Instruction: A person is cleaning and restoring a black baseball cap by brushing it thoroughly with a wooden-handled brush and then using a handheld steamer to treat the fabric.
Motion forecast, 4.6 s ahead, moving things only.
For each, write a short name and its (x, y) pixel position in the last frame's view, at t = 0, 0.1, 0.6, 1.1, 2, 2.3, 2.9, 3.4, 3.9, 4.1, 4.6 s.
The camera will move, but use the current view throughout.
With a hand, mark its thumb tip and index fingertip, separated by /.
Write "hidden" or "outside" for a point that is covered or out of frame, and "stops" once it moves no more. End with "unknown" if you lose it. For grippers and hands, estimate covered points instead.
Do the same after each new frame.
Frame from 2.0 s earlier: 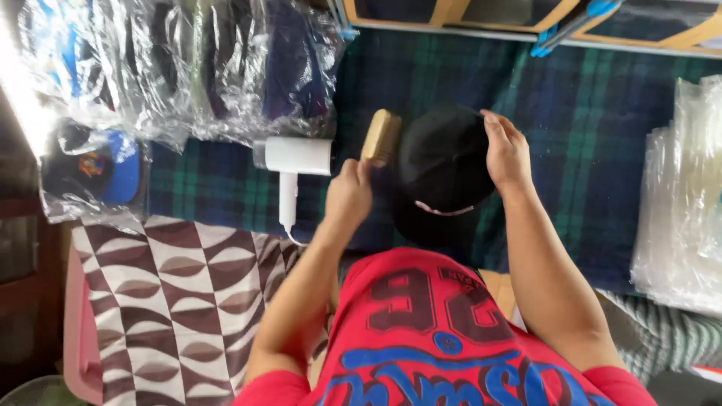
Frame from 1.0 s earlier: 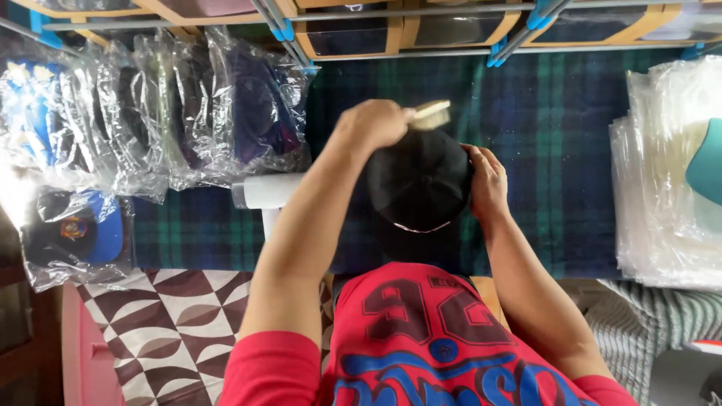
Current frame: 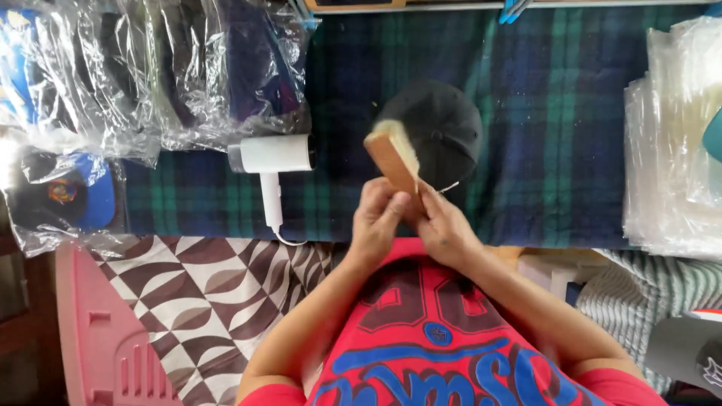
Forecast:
wooden-handled brush: (397, 167) (418, 159) (380, 218) (503, 208) (492, 199) (515, 187) (450, 184) (484, 116) (508, 120) (460, 117) (514, 144)
left hand: (402, 197)/(401, 200) (362, 189)/(359, 177) (341, 181)/(381, 179) (377, 183)/(380, 179) (378, 182)/(382, 184) (379, 182)/(383, 185) (379, 180)/(385, 182) (379, 181)/(384, 183) (378, 180)/(386, 184) (377, 181)/(385, 184) (378, 179)/(379, 181)
right hand: (402, 205)/(405, 176) (427, 198)/(435, 174) (395, 233)/(415, 234) (518, 226)/(529, 227) (506, 210)/(523, 213) (527, 203)/(545, 204) (471, 205)/(489, 209) (501, 143)/(502, 157) (522, 144)/(511, 170) (481, 136)/(492, 161) (508, 175)/(517, 171)

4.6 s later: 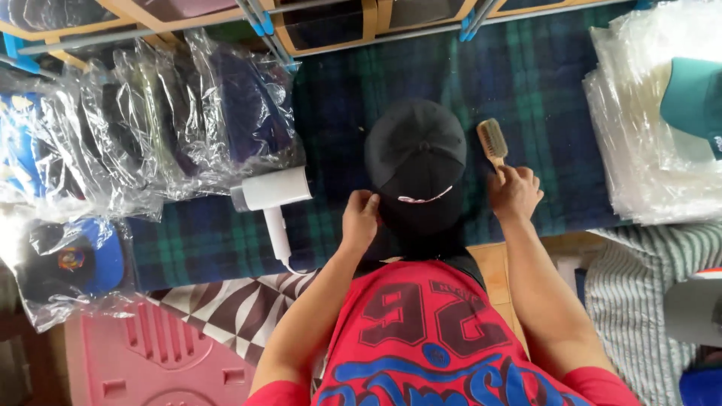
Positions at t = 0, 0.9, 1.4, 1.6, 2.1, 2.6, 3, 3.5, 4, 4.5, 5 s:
white handheld steamer: (272, 196) (272, 196) (278, 191) (298, 171) (458, 80) (418, 87) (447, 80) (470, 79) (446, 51) (338, 111) (405, 47)
left hand: (375, 196)/(376, 198) (361, 145)/(350, 136) (302, 220)/(284, 213) (314, 195)/(296, 185) (419, 117)/(411, 93) (390, 126)/(375, 101) (410, 121)/(400, 97) (424, 121)/(417, 97) (414, 77)/(400, 71) (341, 142)/(317, 147) (399, 84)/(375, 72)
right hand: (494, 176)/(502, 170) (477, 121)/(467, 124) (475, 137)/(473, 126) (446, 155)/(464, 112) (425, 165)/(466, 119) (424, 167)/(466, 118) (425, 166)/(467, 117) (424, 168)/(467, 120) (427, 166)/(465, 117) (428, 163)/(464, 109) (430, 152)/(452, 103)

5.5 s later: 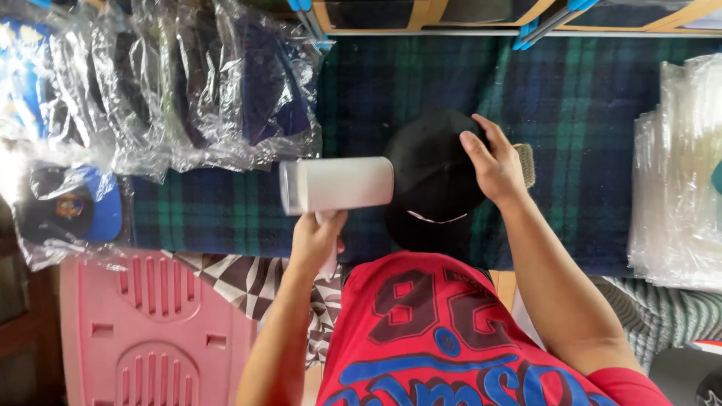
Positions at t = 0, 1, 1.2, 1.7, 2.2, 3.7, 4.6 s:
white handheld steamer: (337, 188) (383, 155) (336, 178) (336, 168) (344, 125) (348, 135) (576, 176)
left hand: (343, 213)/(334, 222) (371, 191)/(353, 192) (344, 205)/(330, 210) (342, 190)/(338, 194) (345, 157)/(333, 160) (364, 178)/(340, 166) (412, 134)/(413, 120)
right hand: (464, 133)/(475, 114) (467, 123)/(462, 110) (466, 123)/(463, 110) (464, 122)/(460, 109) (466, 119)/(461, 108) (447, 201)/(445, 190) (578, 223)/(582, 229)

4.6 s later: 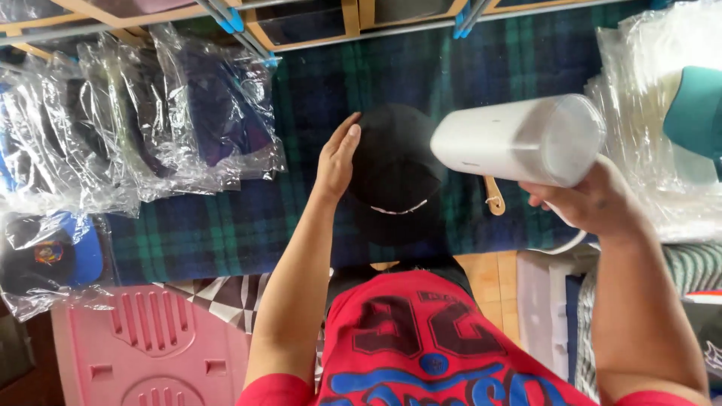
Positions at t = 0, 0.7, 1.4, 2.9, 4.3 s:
white handheld steamer: (519, 143) (477, 143) (426, 51) (497, 158) (500, 115)
left hand: (356, 127)/(360, 115) (353, 130)/(359, 117) (399, 158)/(367, 126) (387, 158)/(369, 127) (361, 117)/(376, 112)
right hand: (528, 189)/(535, 194) (490, 184)/(501, 166) (443, 81)/(452, 67) (508, 177)/(495, 182) (513, 126)/(506, 139)

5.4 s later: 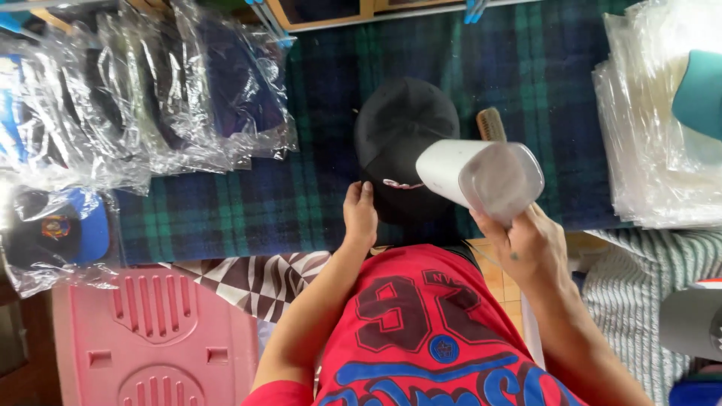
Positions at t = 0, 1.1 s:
white handheld steamer: (482, 179) (470, 205)
right hand: (477, 216)/(505, 220) (471, 222)/(482, 227)

